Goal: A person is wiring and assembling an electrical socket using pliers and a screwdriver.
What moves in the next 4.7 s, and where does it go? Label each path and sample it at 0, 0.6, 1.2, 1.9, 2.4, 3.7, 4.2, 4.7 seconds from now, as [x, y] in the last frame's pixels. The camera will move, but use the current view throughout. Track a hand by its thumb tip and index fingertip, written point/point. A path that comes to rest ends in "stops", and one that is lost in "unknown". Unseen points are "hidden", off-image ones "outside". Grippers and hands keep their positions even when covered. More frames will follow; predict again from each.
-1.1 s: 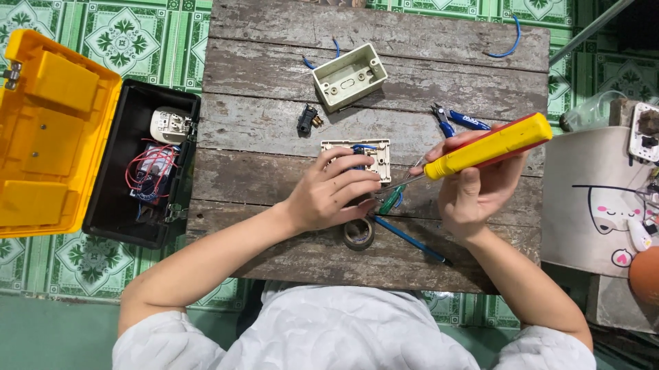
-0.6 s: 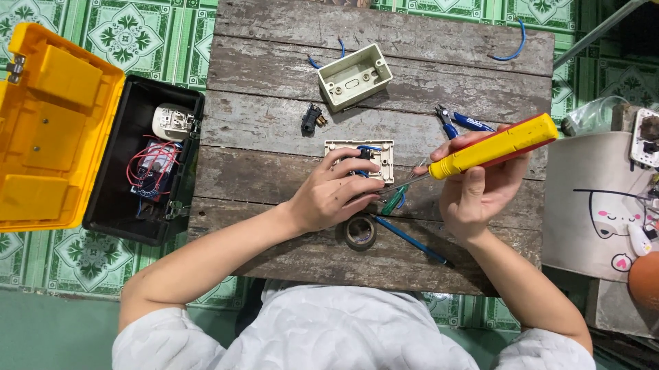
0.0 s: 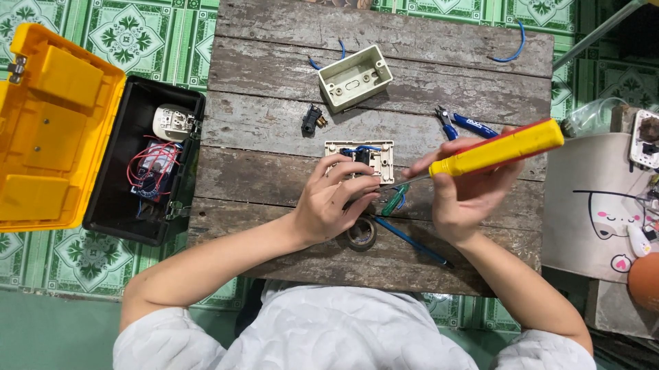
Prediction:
yellow and red screwdriver: [476, 158] [495, 138] [453, 150] [421, 162] [416, 153] [426, 150] [399, 165] [392, 176]
left hand: [377, 191]/[381, 181] [381, 194]/[370, 155] [360, 179]/[371, 142] [359, 179]/[377, 144] [357, 180]/[375, 142] [352, 183]/[373, 142] stops
right hand: [438, 172]/[510, 132] [480, 155]/[465, 132] [427, 165]/[424, 138] [391, 178]/[393, 145] [392, 172]/[394, 139] [402, 170]/[401, 139] [379, 176]/[369, 153] [366, 179]/[369, 175]

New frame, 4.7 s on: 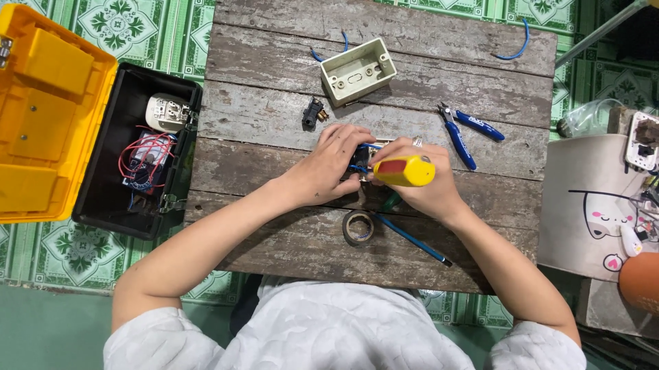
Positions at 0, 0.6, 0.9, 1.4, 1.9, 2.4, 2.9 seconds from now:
yellow and red screwdriver: [397, 171] [405, 166] [405, 165] [409, 163] [408, 175] [437, 147] [497, 54]
white socket plate with blue wires: [364, 161] [361, 161] [364, 159] [362, 160] [362, 159] [364, 143] [381, 122]
left hand: [354, 177]/[374, 140] [354, 177]/[373, 140] [354, 178]/[374, 139] [354, 178]/[374, 138] [354, 178]/[374, 138] [359, 161]/[370, 120] [379, 138]/[384, 97]
right hand: [371, 173]/[374, 170] [366, 176]/[367, 160] [370, 176]/[373, 165] [370, 174]/[369, 161] [368, 178]/[367, 168] [380, 148]/[420, 78] [428, 73]/outside

